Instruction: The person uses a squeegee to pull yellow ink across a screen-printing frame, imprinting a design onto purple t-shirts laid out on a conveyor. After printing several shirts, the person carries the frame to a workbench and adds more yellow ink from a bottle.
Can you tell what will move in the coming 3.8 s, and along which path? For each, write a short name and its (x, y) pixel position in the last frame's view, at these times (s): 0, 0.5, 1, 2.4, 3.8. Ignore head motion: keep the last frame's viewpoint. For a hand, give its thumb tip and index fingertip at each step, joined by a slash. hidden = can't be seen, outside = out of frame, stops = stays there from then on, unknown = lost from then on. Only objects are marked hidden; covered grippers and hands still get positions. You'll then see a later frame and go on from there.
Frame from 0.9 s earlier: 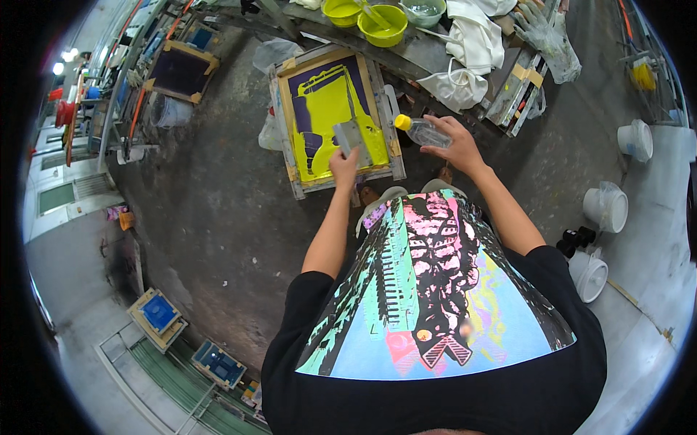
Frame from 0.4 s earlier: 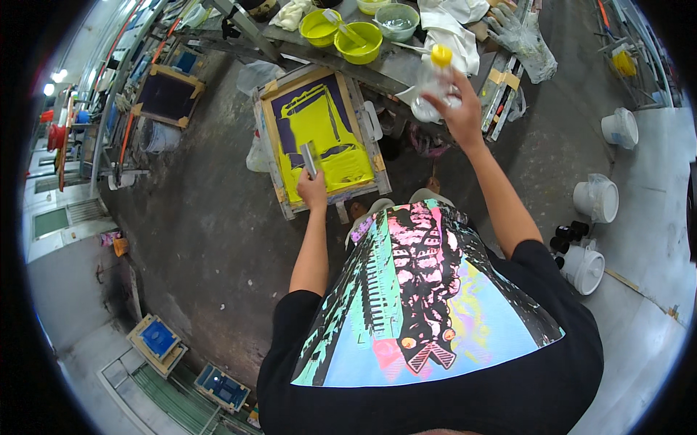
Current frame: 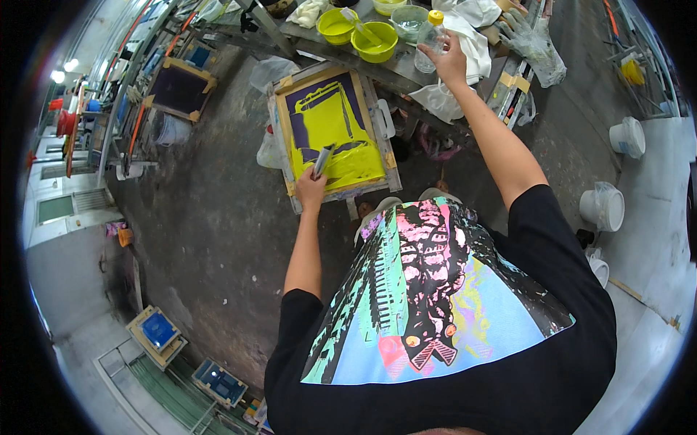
metal-handled squeegee: (323, 161) (358, 152) (315, 149) (318, 150) (332, 131)
left hand: (323, 174)/(318, 167) (346, 163)/(354, 151) (303, 159)/(310, 147) (327, 159)/(324, 162) (329, 144)/(325, 141)
right hand: (418, 47)/(446, 32) (420, 49)/(452, 29) (468, 134)/(483, 119) (478, 169)/(484, 159) (395, 80)/(403, 79)

